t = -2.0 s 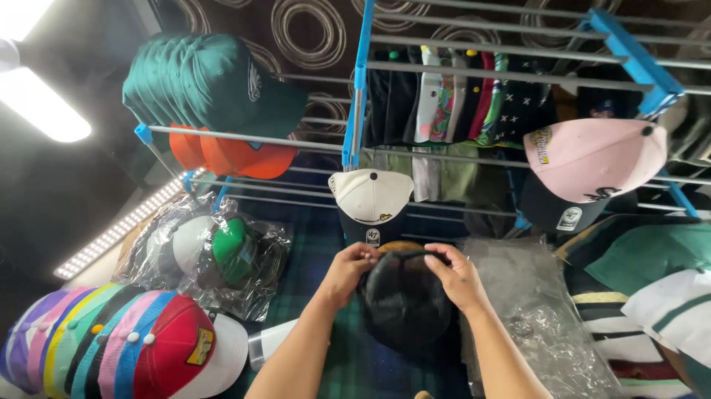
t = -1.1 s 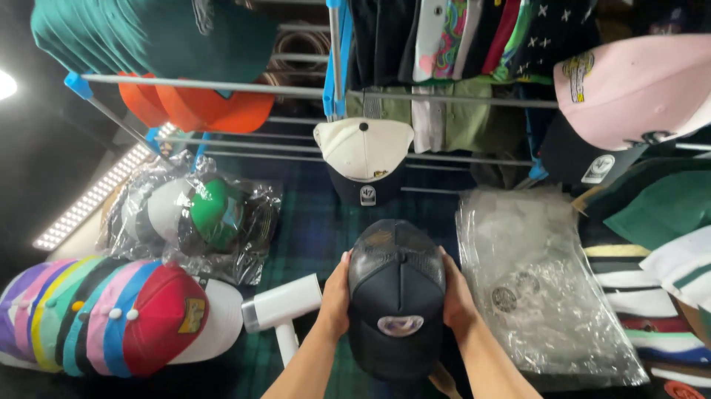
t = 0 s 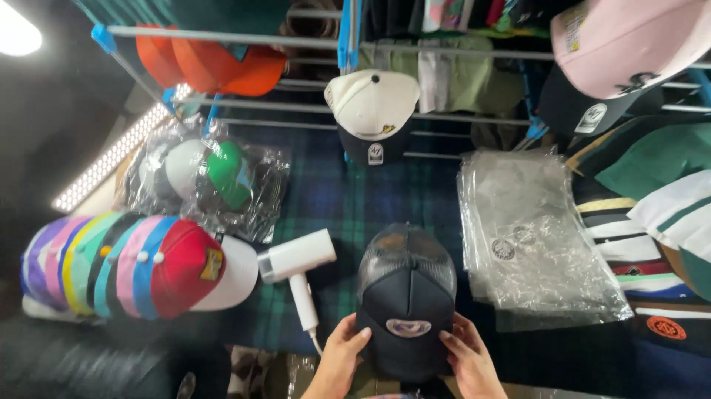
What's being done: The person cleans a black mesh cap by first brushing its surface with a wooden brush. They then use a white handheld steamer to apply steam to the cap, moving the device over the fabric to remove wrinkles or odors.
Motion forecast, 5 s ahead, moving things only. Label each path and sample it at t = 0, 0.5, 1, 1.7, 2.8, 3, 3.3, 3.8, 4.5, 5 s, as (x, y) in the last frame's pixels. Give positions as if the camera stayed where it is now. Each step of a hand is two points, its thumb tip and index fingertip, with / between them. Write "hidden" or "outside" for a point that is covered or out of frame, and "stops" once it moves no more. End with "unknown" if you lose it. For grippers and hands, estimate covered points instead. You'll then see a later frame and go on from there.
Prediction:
wooden brush: hidden hidden (461, 329) (494, 296) (409, 274) (445, 238) (421, 241) (415, 249) (416, 256) (407, 271)
left hand: (368, 328)/(364, 314) (369, 329)/(366, 332) (368, 336)/(347, 315) (425, 338)/(438, 314) (418, 339)/(436, 321) (420, 340)/(436, 319) (420, 338)/(435, 320) (419, 338)/(436, 319) (421, 339)/(438, 320) (420, 313)/(408, 280)
right hand: (442, 332)/(444, 312) (437, 336)/(447, 323) (460, 351)/(473, 323) (509, 327)/(516, 290) (444, 297)/(431, 278) (466, 253)/(459, 235) (447, 254)/(440, 238) (449, 267)/(438, 247) (448, 275)/(442, 255) (421, 312)/(428, 291)

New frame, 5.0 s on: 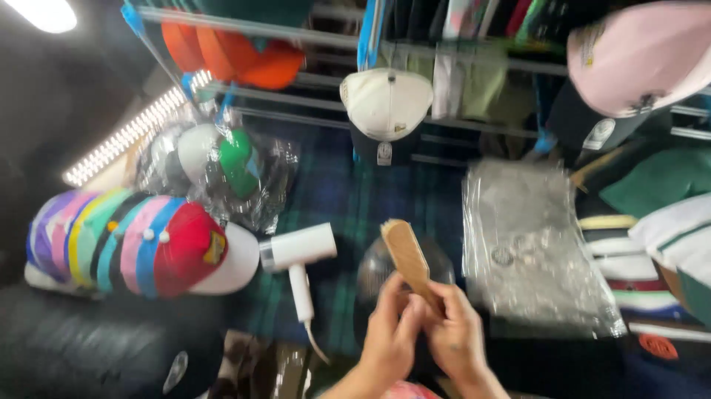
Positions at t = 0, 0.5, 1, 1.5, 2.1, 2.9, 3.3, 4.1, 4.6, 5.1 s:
wooden brush: (409, 259) (379, 222) (401, 220) (408, 239) (344, 291) (397, 255) (374, 227) (374, 234) (395, 242) (352, 266)
left hand: (417, 305)/(407, 273) (367, 231)/(356, 230) (384, 227)/(374, 231) (392, 254)/(376, 256) (339, 317)/(342, 331) (381, 276)/(364, 270) (359, 233)/(350, 245) (360, 236)/(360, 230) (377, 255)/(357, 260) (343, 297)/(340, 306)
right hand: (417, 305)/(425, 286) (407, 318)/(403, 305) stops

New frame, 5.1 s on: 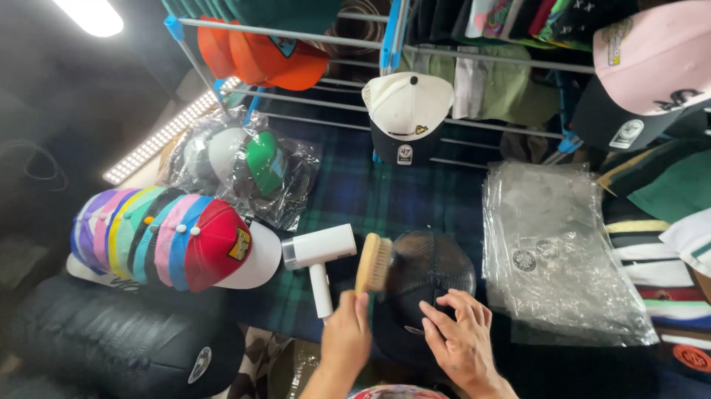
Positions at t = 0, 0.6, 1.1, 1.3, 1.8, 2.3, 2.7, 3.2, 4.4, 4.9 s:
wooden brush: (372, 267) (380, 288) (364, 286) (368, 297) (367, 259) (435, 255) (402, 239) (372, 286) (455, 233) (458, 258)
left hand: (363, 298)/(360, 307) (372, 322)/(369, 333) (358, 309)/(355, 324) (364, 326)/(366, 343) (354, 275)/(348, 289) (410, 269)/(410, 246) (384, 270)/(375, 248) (391, 319)/(382, 331) (446, 329)/(445, 310) (441, 330)/(446, 307)
right hand: (427, 321)/(423, 306) (426, 327)/(421, 306) (428, 330)/(423, 306) (425, 328)/(419, 306) (427, 328)/(422, 307) (427, 332)/(421, 310) (424, 327)/(420, 305) (391, 357)/(398, 313) (483, 247)/(475, 249) (487, 287)/(484, 269)

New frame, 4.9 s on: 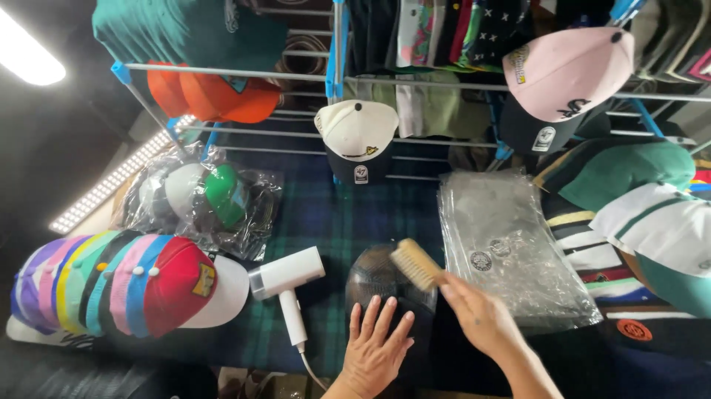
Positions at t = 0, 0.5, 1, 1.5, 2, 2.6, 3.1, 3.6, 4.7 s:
wooden brush: (419, 266) (446, 325) (440, 291) (405, 256) (440, 281) (412, 336) (364, 377) (427, 361) (435, 360)
left hand: (411, 337)/(412, 314) (359, 351)/(356, 340) (359, 351)/(360, 352) (361, 352)/(342, 350) (362, 350)/(359, 352) (360, 353)/(360, 356) (328, 350)/(360, 358) (344, 346)/(362, 355) (357, 353)/(352, 368)
right hand: (446, 289)/(443, 273) (453, 343)/(447, 353) (452, 321)/(453, 323) (429, 277)/(432, 260) (454, 331)/(449, 306) (434, 373)/(438, 358) (389, 398)/(398, 388) (455, 382)/(459, 377) (462, 386)/(476, 390)

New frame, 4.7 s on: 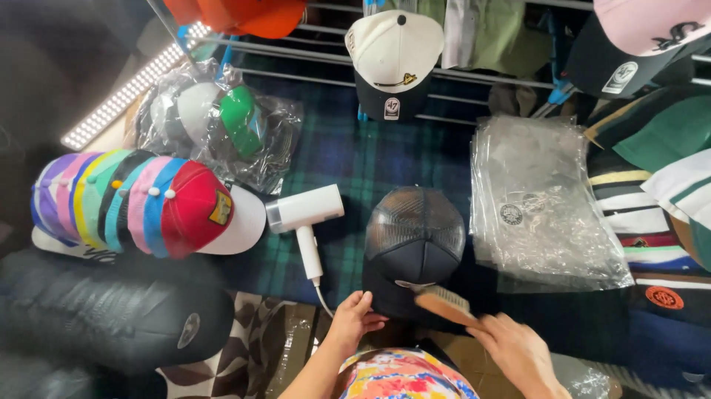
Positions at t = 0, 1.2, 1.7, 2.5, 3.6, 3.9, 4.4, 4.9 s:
wooden brush: (448, 307) (479, 261) (379, 297) (373, 317) (438, 258) (468, 263) (474, 240) (442, 228)
left hand: (370, 293)/(365, 306) (369, 293)/(367, 306) (367, 300)/(372, 301) (336, 288)/(366, 303) (372, 287)/(368, 299) (372, 284)/(366, 297) (425, 289)/(414, 258) (422, 286)/(416, 262)
right hand: (473, 332)/(487, 337) (487, 302)/(491, 306) (404, 321)/(413, 318) (396, 332)/(413, 332) (457, 294)/(459, 302) (472, 296)/(454, 300) (488, 261)/(469, 274) (463, 258)/(463, 272)

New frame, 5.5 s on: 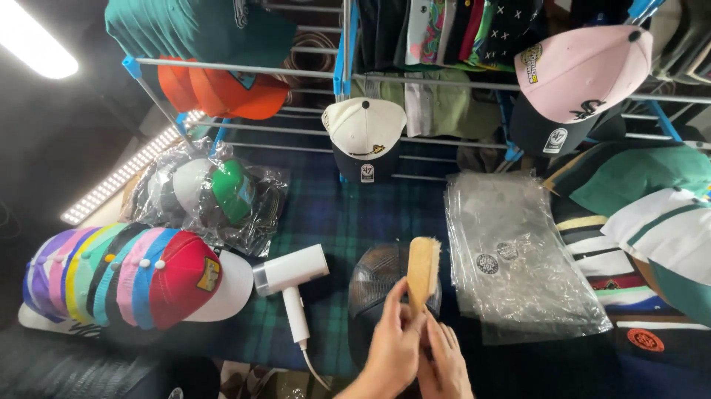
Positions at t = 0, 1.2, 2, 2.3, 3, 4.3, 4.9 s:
wooden brush: (422, 275) (404, 256) (340, 316) (391, 290) (433, 286) (350, 320) (369, 364)
left hand: (422, 315)/(408, 281) (382, 271)/(383, 253) (337, 342)/(330, 326) (365, 317)/(371, 292) (408, 280)/(419, 272) (376, 351)/(373, 343) (330, 335)/(354, 339)
right hand: (420, 351)/(425, 313) (397, 335)/(394, 321) (399, 334)/(396, 322) (398, 334)/(396, 320) (401, 342)/(395, 330) (364, 375)/(365, 349) (390, 387)/(400, 382)

